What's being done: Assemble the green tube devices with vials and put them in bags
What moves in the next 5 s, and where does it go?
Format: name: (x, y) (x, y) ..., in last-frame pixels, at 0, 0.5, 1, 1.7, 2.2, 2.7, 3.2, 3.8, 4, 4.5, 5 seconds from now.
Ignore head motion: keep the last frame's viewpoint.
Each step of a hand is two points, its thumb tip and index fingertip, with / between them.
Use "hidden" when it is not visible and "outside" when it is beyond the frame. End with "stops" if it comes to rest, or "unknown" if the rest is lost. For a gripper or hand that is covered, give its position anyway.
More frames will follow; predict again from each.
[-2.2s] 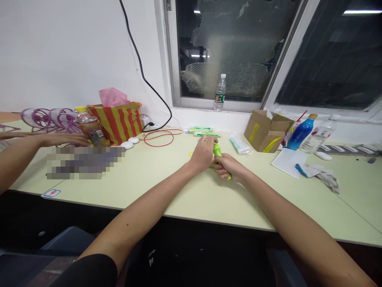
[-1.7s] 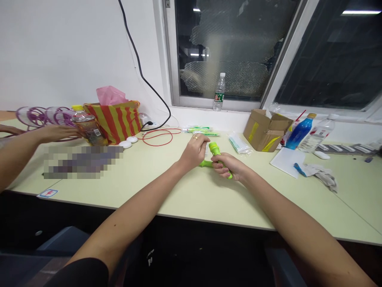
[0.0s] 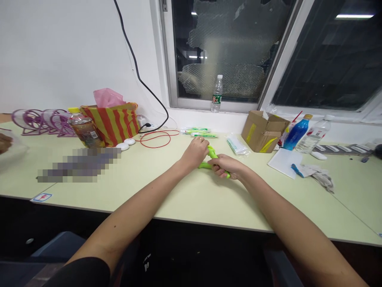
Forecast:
green plastic tube: (218, 162) (222, 161) (227, 150) (228, 150) (227, 152) (228, 151) (226, 152) (228, 152) (227, 152) (216, 157) (207, 161)
small yellow ring: hidden (193, 140) (212, 151) (216, 152) (203, 142) (187, 151) stops
left hand: (205, 147)/(209, 148) (191, 138)/(193, 137) (211, 149)/(213, 148) (216, 157)/(214, 154) (202, 142)/(202, 143) (186, 150)/(185, 151) (191, 151)/(191, 149) (187, 150)/(189, 149) (184, 147)/(186, 146) (198, 154)/(201, 148) (202, 170)/(208, 157)
right hand: (206, 164)/(215, 162) (214, 167)/(220, 165) (215, 153)/(216, 153) (218, 154)/(218, 152) (219, 153)/(218, 151) (221, 154)/(219, 148) (220, 155)/(219, 148) (220, 155)/(218, 147) (221, 152)/(219, 150) (216, 159)/(214, 156) (208, 161)/(205, 161)

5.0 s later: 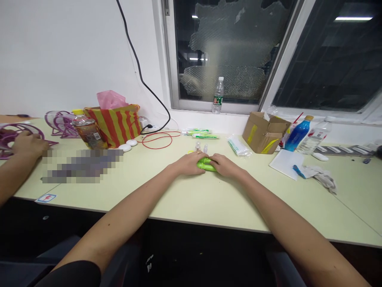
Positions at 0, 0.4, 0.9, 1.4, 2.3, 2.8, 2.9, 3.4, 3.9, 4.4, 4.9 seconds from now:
green tube with vial: (206, 136) (206, 136) (206, 136) (206, 136) (206, 136) (202, 137) (202, 136) (215, 122) (214, 146) (214, 155) (218, 154)
clear plastic bag: (206, 136) (206, 136) (206, 136) (206, 136) (206, 136) (201, 137) (201, 136) (215, 121) (211, 146) (213, 155) (215, 152)
clear plastic cap: hidden hidden hidden hidden hidden hidden hidden (209, 114) (202, 148) (201, 151) (206, 147)
left hand: (204, 171)/(209, 158) (204, 174)/(207, 162) (204, 173)/(208, 163) (204, 155)/(206, 154) (193, 151)/(190, 143) (187, 145)/(184, 141) (187, 145)/(184, 141) (187, 143)/(183, 140) (198, 140)/(196, 145) (207, 152)/(206, 146) (203, 154)/(200, 148)
right hand: (210, 162)/(206, 162) (209, 172)/(206, 163) (212, 169)/(209, 166) (212, 164)/(210, 161) (219, 139)/(216, 136) (212, 141)/(211, 138) (212, 142)/(210, 139) (226, 129)/(223, 131) (231, 146)/(225, 147) (221, 161)/(220, 152) (218, 159)/(226, 162)

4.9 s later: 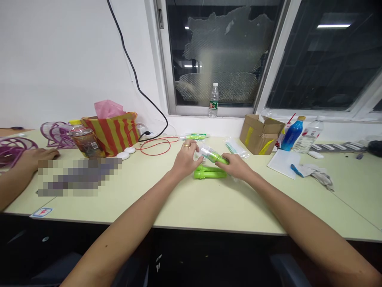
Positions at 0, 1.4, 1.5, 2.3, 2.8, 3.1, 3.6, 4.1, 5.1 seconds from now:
green tube with vial: (216, 158) (218, 158) (217, 158) (218, 161) (200, 149) (197, 147) (174, 151) (179, 157) (197, 165)
clear plastic bag: (213, 156) (213, 156) (213, 156) (220, 162) (217, 159) (219, 161) (238, 144) (238, 147) (228, 150)
clear plastic cap: (204, 151) (205, 151) (204, 151) (203, 157) (183, 142) (179, 140) (163, 143) (169, 144) (186, 148)
left hand: (202, 158)/(199, 153) (190, 149)/(192, 147) (191, 151)/(196, 151) (201, 159)/(201, 154) (180, 138)/(178, 140) (175, 135)/(175, 138) (160, 137)/(164, 139) (166, 140)/(171, 141) (184, 140)/(185, 144)
right hand: (217, 162)/(225, 165) (218, 163)/(226, 166) (217, 164)/(225, 166) (219, 167)/(224, 166) (223, 160)/(226, 163) (226, 162)/(227, 165) (239, 147)/(243, 150) (238, 144)/(242, 146) (222, 151)/(222, 149)

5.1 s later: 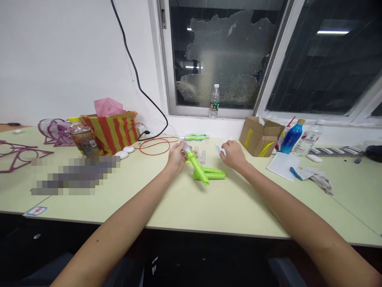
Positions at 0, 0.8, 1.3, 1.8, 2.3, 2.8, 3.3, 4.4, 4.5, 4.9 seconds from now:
green tube with vial: (196, 166) (194, 165) (212, 169) (215, 169) (214, 170) (215, 169) (216, 168) (216, 171) (216, 171) (214, 167)
clear plastic bag: (228, 151) (235, 149) stops
clear plastic cap: (186, 148) (184, 147) (200, 153) (204, 164) stops
left hand: (184, 140)/(185, 144) (184, 140)/(183, 144) (199, 145)/(195, 148) (206, 159)/(201, 164) (203, 158)/(197, 168) (200, 156)/(198, 168) (204, 154)/(198, 165) (200, 155)/(197, 165) stops
right hand: (222, 152)/(222, 150) (231, 153)/(231, 153) (204, 168)/(203, 163) (211, 177)/(212, 175) (215, 175)/(212, 172) (218, 174)/(214, 167) (214, 173)/(212, 171) (211, 180)/(212, 178) (211, 178)/(211, 176) (216, 172)/(214, 169)

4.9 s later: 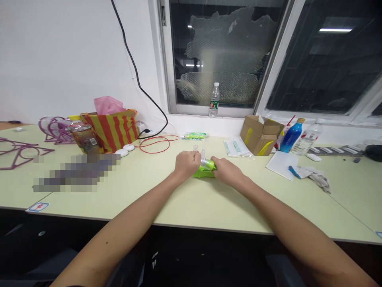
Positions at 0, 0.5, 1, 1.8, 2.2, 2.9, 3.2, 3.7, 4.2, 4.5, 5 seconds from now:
green tube with vial: (214, 166) (214, 164) (218, 176) (213, 165) (215, 167) (215, 170) (214, 166) (215, 166) (217, 168) (216, 166) (218, 163)
clear plastic cap: (202, 162) (202, 160) (206, 168) (203, 161) (203, 162) (204, 165) (203, 162) (204, 160) (204, 157) (204, 158) (204, 153)
left hand: (197, 152)/(196, 165) (198, 152)/(193, 163) (204, 160)/(198, 168) (197, 155)/(194, 163) (202, 153)/(195, 163) (199, 156)/(193, 164) (197, 155)/(193, 163) (206, 153)/(202, 159) (209, 157)/(206, 158) (207, 153)/(197, 162) (207, 158)/(208, 150)
right hand: (215, 171)/(213, 168) (215, 170)/(213, 167) (212, 188)/(214, 184) (216, 171)/(214, 168) (214, 173)/(214, 171) (210, 179)/(212, 178) (214, 172)/(212, 170) (210, 173)/(213, 172) (210, 176)/(214, 174) (212, 170)/(212, 170) (213, 168)/(213, 167)

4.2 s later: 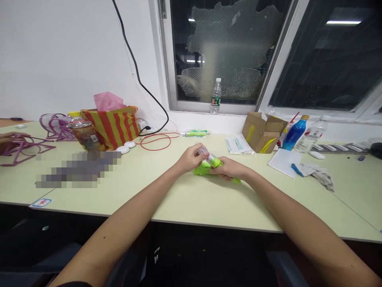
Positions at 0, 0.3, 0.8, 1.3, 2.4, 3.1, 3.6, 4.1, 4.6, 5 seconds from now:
green tube with vial: (218, 165) (217, 163) (219, 161) (220, 160) (219, 159) (226, 153) (226, 152) (227, 152) (227, 151) (223, 155)
clear plastic cap: (205, 154) (205, 155) (205, 150) (205, 150) (202, 148) (177, 131) (195, 142) (196, 143) (197, 144) hidden
left hand: (211, 154)/(207, 155) (208, 150)/(198, 159) (208, 155)/(209, 147) (206, 150)/(205, 145) (200, 141)/(197, 148) (183, 134)/(177, 129) (194, 144)/(196, 139) (194, 146)/(199, 139) (192, 146)/(201, 138) (207, 143)/(207, 137)
right hand: (211, 173)/(215, 171) (213, 167)/(213, 167) (214, 165)/(215, 164) (215, 165)/(215, 164) (216, 163)/(217, 164) (218, 156)/(223, 157) (220, 155)/(224, 156) (220, 154)/(225, 156) (220, 154)/(225, 156) (219, 158)/(221, 159)

